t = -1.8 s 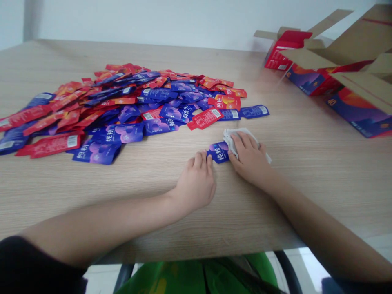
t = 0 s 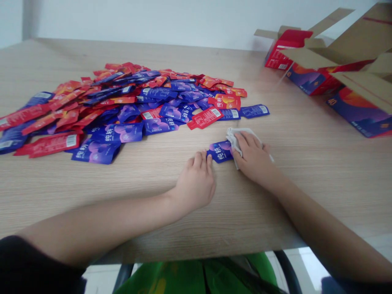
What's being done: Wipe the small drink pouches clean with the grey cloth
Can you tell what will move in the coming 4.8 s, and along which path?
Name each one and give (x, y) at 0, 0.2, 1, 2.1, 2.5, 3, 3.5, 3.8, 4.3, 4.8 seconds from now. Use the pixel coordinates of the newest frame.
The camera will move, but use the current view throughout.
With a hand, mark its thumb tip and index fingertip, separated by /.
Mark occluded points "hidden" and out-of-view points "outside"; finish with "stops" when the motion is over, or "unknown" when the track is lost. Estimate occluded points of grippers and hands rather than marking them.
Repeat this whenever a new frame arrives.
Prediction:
light grey cloth: (245, 144) (238, 144) (225, 149) (229, 146) (243, 143) (243, 144) (233, 145) (236, 144) (244, 143) (243, 144)
right hand: (233, 149)/(232, 136) (225, 154)/(224, 139) (215, 162)/(213, 145) (217, 160)/(216, 144) (230, 150)/(230, 136) (230, 151)/(229, 136) (224, 157)/(222, 141) (222, 155)/(222, 140) (230, 150)/(231, 136) (232, 150)/(230, 137)

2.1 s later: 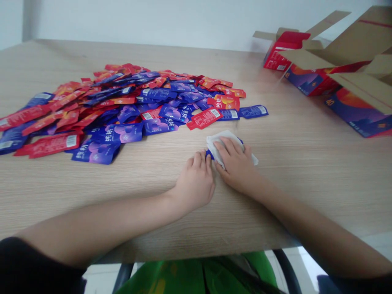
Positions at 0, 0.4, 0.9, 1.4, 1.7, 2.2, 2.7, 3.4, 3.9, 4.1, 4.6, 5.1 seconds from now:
light grey cloth: (228, 146) (242, 143) (242, 143) (232, 145) (235, 144) (243, 143) (243, 144) (236, 143) (245, 143) (230, 146) (240, 143) (245, 144)
blue drink pouch: (223, 151) (221, 151) (221, 151) (217, 153) (217, 152) (221, 151) (223, 151) (218, 153) (222, 151) (215, 153) (219, 152) (222, 151)
right hand: (217, 160)/(215, 144) (229, 150)/(229, 136) (229, 151)/(229, 136) (223, 157)/(221, 141) (222, 155)/(222, 140) (230, 150)/(230, 136) (231, 150)/(230, 137) (224, 154)/(224, 140) (232, 149)/(233, 136) (218, 158)/(218, 142) (226, 152)/(226, 138) (230, 150)/(232, 136)

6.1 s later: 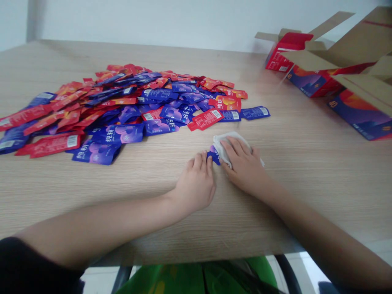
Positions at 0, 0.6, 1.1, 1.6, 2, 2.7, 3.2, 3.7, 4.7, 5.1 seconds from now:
light grey cloth: (233, 147) (234, 147) (229, 149) (225, 150) (241, 145) (232, 147) (244, 145) (244, 145) (228, 149) (233, 147)
blue drink pouch: (217, 154) (218, 154) (225, 152) (229, 150) (220, 153) (216, 155) (222, 153) (222, 153) (224, 152) (216, 154)
right hand: (223, 159)/(223, 142) (223, 158)/(223, 142) (219, 162)/(216, 145) (215, 164)/(213, 147) (227, 154)/(228, 139) (220, 159)/(220, 143) (230, 152)/(231, 138) (231, 153)/(230, 139) (219, 162)/(217, 145) (220, 159)/(220, 143)

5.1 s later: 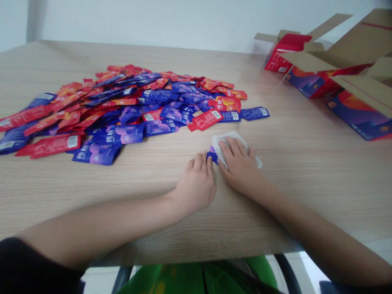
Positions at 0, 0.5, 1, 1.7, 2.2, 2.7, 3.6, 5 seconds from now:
light grey cloth: (233, 147) (245, 146) (246, 145) (240, 145) (244, 145) (241, 145) (233, 147) (233, 147)
right hand: (220, 160)/(220, 144) (230, 153)/(232, 139) (232, 152)/(234, 138) (226, 154)/(227, 139) (231, 152)/(233, 137) (229, 154)/(229, 139) (221, 159)/(221, 143) (224, 158)/(223, 142)

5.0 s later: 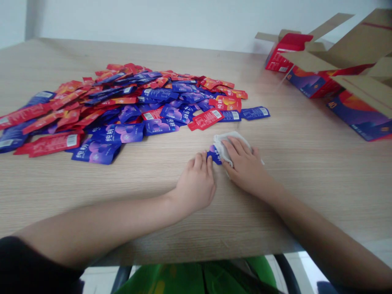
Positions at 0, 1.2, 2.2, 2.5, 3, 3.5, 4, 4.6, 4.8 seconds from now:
light grey cloth: (233, 147) (232, 147) (242, 144) (239, 144) (240, 142) (248, 135) (240, 141) (243, 145) (238, 145)
blue drink pouch: (217, 154) (216, 155) (223, 152) (224, 151) (224, 153) (220, 137) (227, 154) (226, 151) (221, 152)
left hand: (213, 182)/(210, 157) (213, 181)/(210, 157) (213, 181)/(210, 157) (215, 164)/(206, 156) (221, 166)/(206, 150) (209, 151)/(209, 151) (215, 168)/(219, 166) (213, 168)/(214, 156) (213, 169)/(215, 156)
right hand: (225, 158)/(224, 142) (222, 161)/(221, 143) (233, 158)/(237, 136) (242, 160)/(235, 138) (244, 152)/(233, 135) (249, 146)/(239, 130) (245, 152)/(235, 134) (240, 158)/(234, 140) (230, 160)/(222, 141)

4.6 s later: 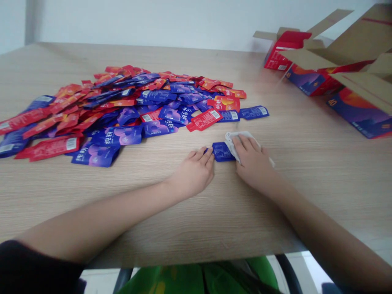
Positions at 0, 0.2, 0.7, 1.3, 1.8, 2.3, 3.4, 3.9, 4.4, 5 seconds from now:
light grey cloth: (243, 145) (237, 145) (241, 145) (241, 144) (236, 146) (230, 148) (230, 147) (223, 149) stops
blue drink pouch: (225, 151) (220, 152) (224, 153) (222, 153) (218, 155) (217, 156) (217, 155) (232, 149) stops
left hand: (212, 169)/(214, 156) (213, 170)/(214, 156) (214, 172)/(215, 157) (213, 174)/(213, 159) (215, 175)/(213, 160) (214, 175)/(213, 162) (213, 175)/(212, 162) (213, 175)/(212, 164) stops
right hand: (239, 158)/(233, 140) (229, 161)/(221, 141) (232, 155)/(229, 139) (231, 153)/(229, 139) (225, 158)/(223, 142) (222, 161)/(218, 144) (223, 161)/(219, 144) (220, 165)/(215, 147) stops

